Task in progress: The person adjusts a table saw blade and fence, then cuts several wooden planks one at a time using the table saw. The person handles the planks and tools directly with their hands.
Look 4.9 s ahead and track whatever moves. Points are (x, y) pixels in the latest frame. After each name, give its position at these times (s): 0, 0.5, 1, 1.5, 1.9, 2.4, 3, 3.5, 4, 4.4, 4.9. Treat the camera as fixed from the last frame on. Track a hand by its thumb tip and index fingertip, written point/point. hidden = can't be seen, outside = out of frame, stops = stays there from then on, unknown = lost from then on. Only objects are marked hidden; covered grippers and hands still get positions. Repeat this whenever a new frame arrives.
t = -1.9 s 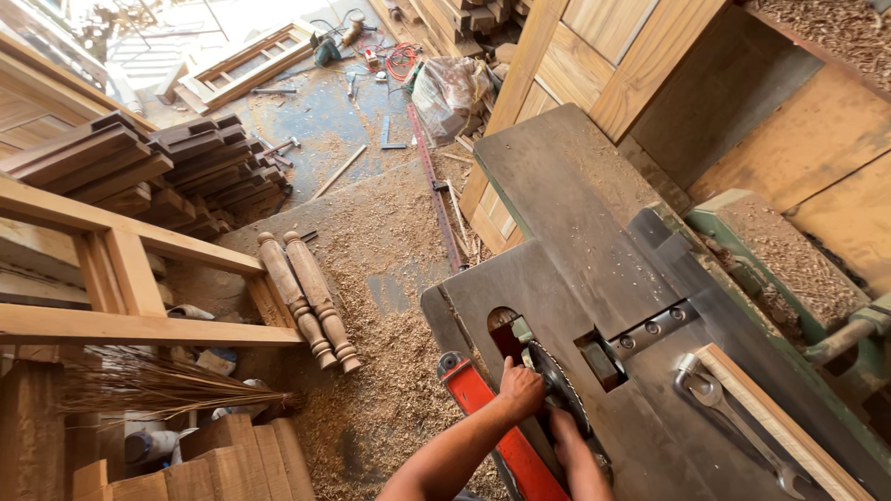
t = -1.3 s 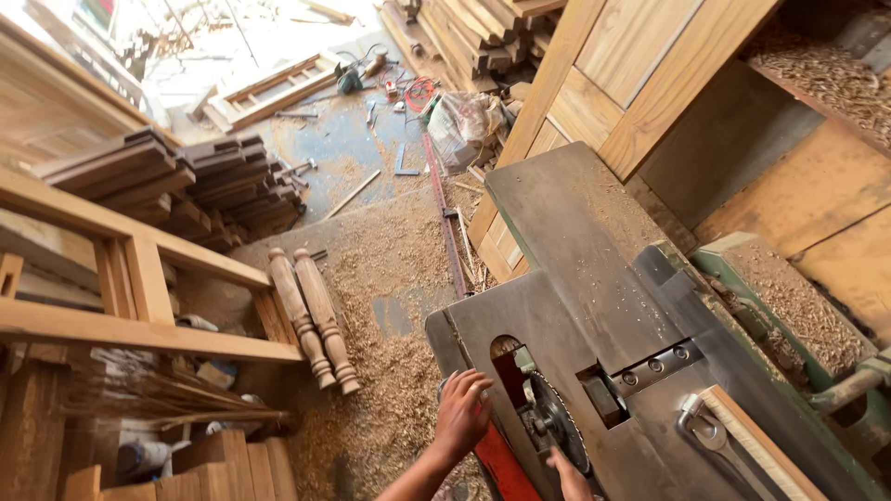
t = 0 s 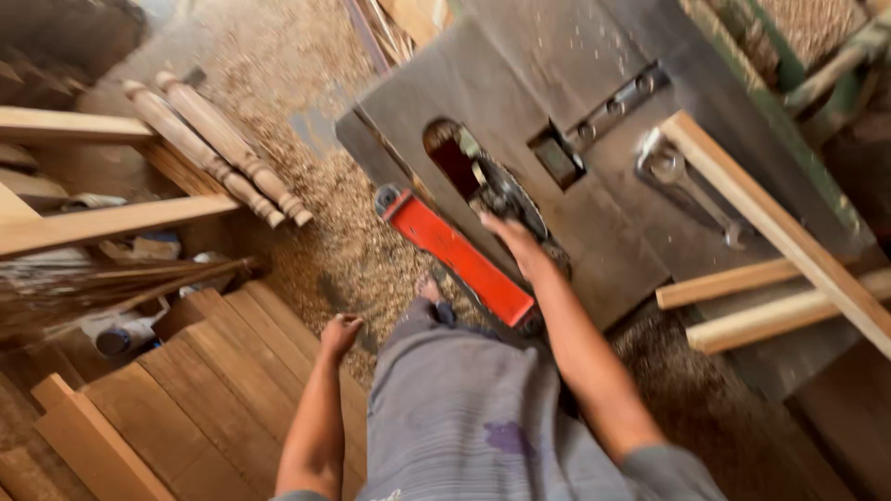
silver open-end wrench: (699, 198) (699, 198) (699, 198) (699, 198) (699, 198) (699, 198) (699, 198) (718, 228) (704, 247) (572, 300) (540, 269)
dark L-shaped socket wrench: (668, 192) (668, 192) (668, 192) (668, 192) (668, 219) (656, 175) (650, 155) (626, 124) stops
left hand: (366, 314)/(357, 311) (374, 327)/(366, 321) (371, 300)/(368, 294) (419, 345)/(415, 338) (429, 386)/(420, 384) (500, 242)/(496, 229) (509, 234)/(503, 220) (502, 251)/(493, 237) (501, 282)/(489, 265) (488, 294)/(479, 282) (474, 300)/(468, 289)
right hand: (486, 220)/(483, 225) (480, 217)/(471, 220) (549, 232)/(547, 218) (692, 218)/(698, 189) (649, 226)/(661, 209) (662, 173)/(655, 155) (617, 147)/(610, 135) (696, 222)/(696, 216) (687, 275)/(693, 258) (589, 316)/(577, 285) (565, 275)/(544, 253)

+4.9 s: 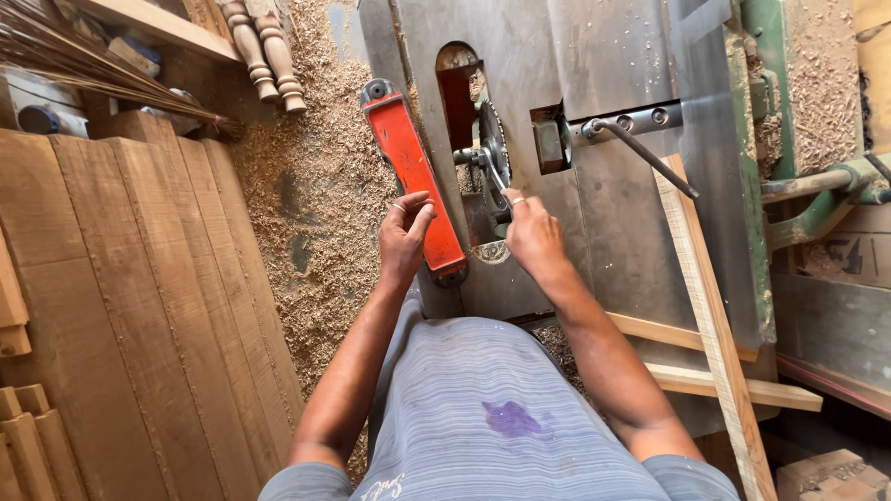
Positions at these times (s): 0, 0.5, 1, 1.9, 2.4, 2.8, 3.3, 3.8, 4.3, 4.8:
silver open-end wrench: (498, 184) (490, 179) (493, 126) (498, 29) (527, 53) (556, 47) (596, 43) (560, 24) (564, 85) (454, 173)
left hand: (428, 207)/(425, 196) (422, 204)/(420, 194) (396, 164)/(393, 154) outside outside outside outside outside outside outside
right hand: (520, 216)/(509, 189) (510, 203)/(508, 195) (555, 147)/(549, 137) (589, 103)/(577, 90) (563, 138)/(560, 116) (589, 132)/(587, 117) (624, 136)/(621, 122) (571, 114)/(559, 114) (565, 177)/(553, 172) (454, 193)/(455, 197)

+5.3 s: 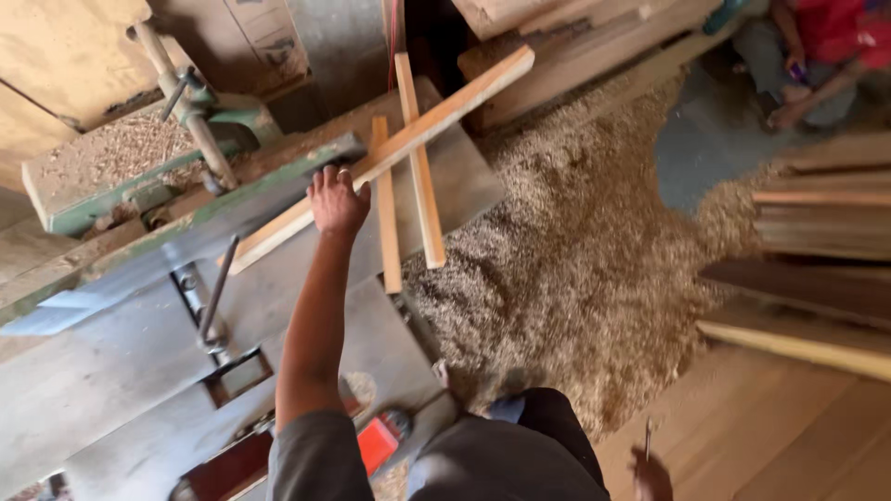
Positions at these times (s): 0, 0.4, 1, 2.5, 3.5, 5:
silver open-end wrench: (647, 448) (633, 341) (615, 203) outside (569, 20) outside
dark L-shaped socket wrench: (219, 288) (219, 288) (219, 288) (219, 288) (243, 260) outside
long wooden plank: (379, 160) (403, 144) (436, 148) (447, 48) (387, 21) (387, 21)
medium pale wooden plank: (419, 160) (419, 160) (419, 160) (441, 88) (387, 80) (387, 80)
short thin wooden plank: (386, 206) (386, 206) (386, 206) (439, 150) (381, 126) (381, 126)
left hand: (367, 186)/(347, 171) (406, 158)/(382, 144) (448, 211)/(431, 222) (476, 118)/(436, 125) (215, 317)/(224, 300) outside
right hand: (630, 422)/(627, 437) (660, 350)/(664, 367) (599, 197)/(596, 200) outside (570, 29)/(562, 8) outside

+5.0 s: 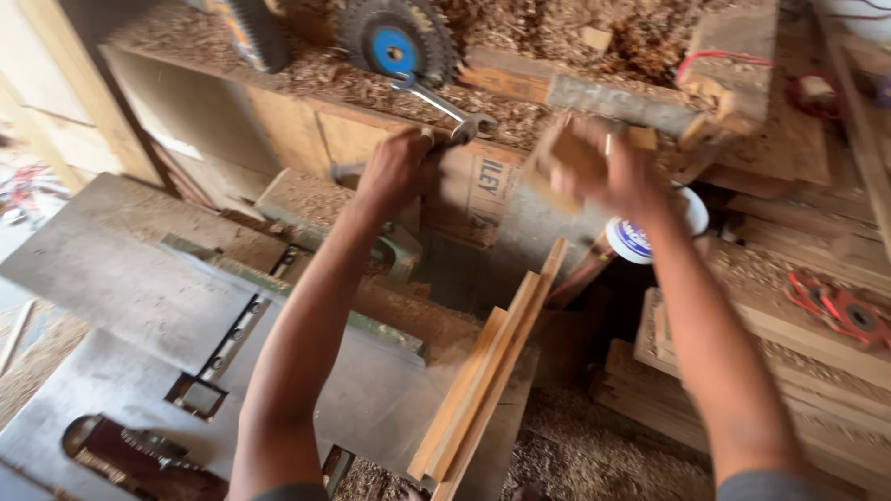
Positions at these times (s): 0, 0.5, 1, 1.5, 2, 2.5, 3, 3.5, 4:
dark L-shaped socket wrench: (439, 142) (519, 124) hidden hidden hidden hidden hidden hidden hidden
long wooden plank: (503, 369) (503, 369) (503, 369) (503, 369) (499, 391) (509, 416) (469, 393) stops
medium pale wooden plank: (483, 376) (483, 376) (483, 376) (483, 376) (468, 373) (487, 407) (459, 378) stops
short thin wooden plank: (458, 392) (458, 392) (458, 392) (458, 392) (427, 392) (457, 420) (445, 414) (420, 403) (420, 403)
small wooden block: (568, 164) (598, 461) (544, 435) (544, 435) (544, 435) (544, 435) hidden hidden hidden
left hand: (442, 150)/(440, 142) (514, 143)/(509, 119) (462, 264)/(446, 256) (407, 457)/(389, 429) (449, 498)/(409, 450) outside outside outside outside
right hand: (562, 184)/(573, 148) (607, 425)/(589, 450) (588, 462)/(587, 467) (596, 489)/(589, 488) outside (602, 483)/(593, 477) (510, 472)/(503, 454) (496, 473)/(494, 461) (484, 477)/(485, 466)

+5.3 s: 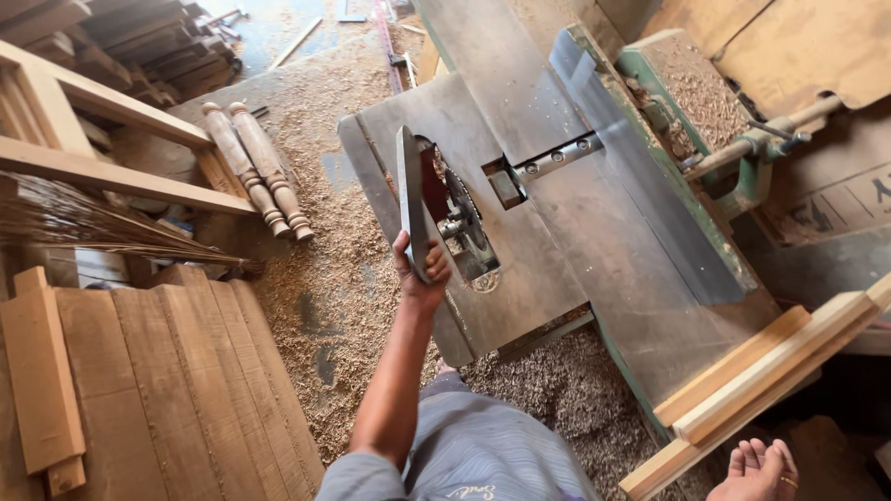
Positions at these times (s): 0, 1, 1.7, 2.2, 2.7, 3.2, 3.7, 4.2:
red and grey oblong throat plate: (412, 202) (451, 169) stops
short thin wooden plank: (732, 365) (732, 365) (732, 365) (732, 365) (711, 321) (699, 305) (695, 278) (469, 171)
left hand: (400, 233)/(435, 241) (512, 215)/(534, 244) (661, 396)/(661, 370) (668, 419)/(691, 354) (656, 406)/(677, 371) (645, 373)/(650, 348) (634, 402)/(634, 365) (469, 290)/(474, 282)
right hand: (780, 448)/(783, 444) (678, 420)/(686, 418) (646, 426)/(706, 428) (697, 423)/(727, 412) (744, 448)/(755, 434) (755, 456)/(759, 442) (632, 360)/(640, 338) (497, 235)/(508, 224)

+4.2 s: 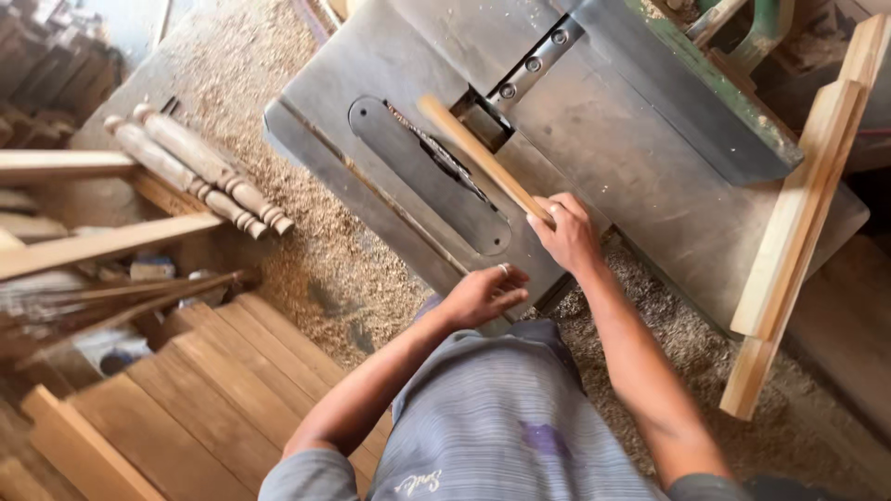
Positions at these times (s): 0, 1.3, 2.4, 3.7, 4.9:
short thin wooden plank: (484, 160) (578, 50) stops
green metal saw fence: (696, 81) (651, 36) (640, 57) (607, 78) (565, 123)
left hand: (521, 295)/(520, 279) outside (693, 13)/(659, 25) (664, 57)/(615, 63) (505, 190)/(505, 175)
right hand: (529, 216)/(535, 198) (794, 57)/(771, 64) (749, 72)/(732, 111) (715, 110)/(694, 153) (595, 239)/(606, 279)

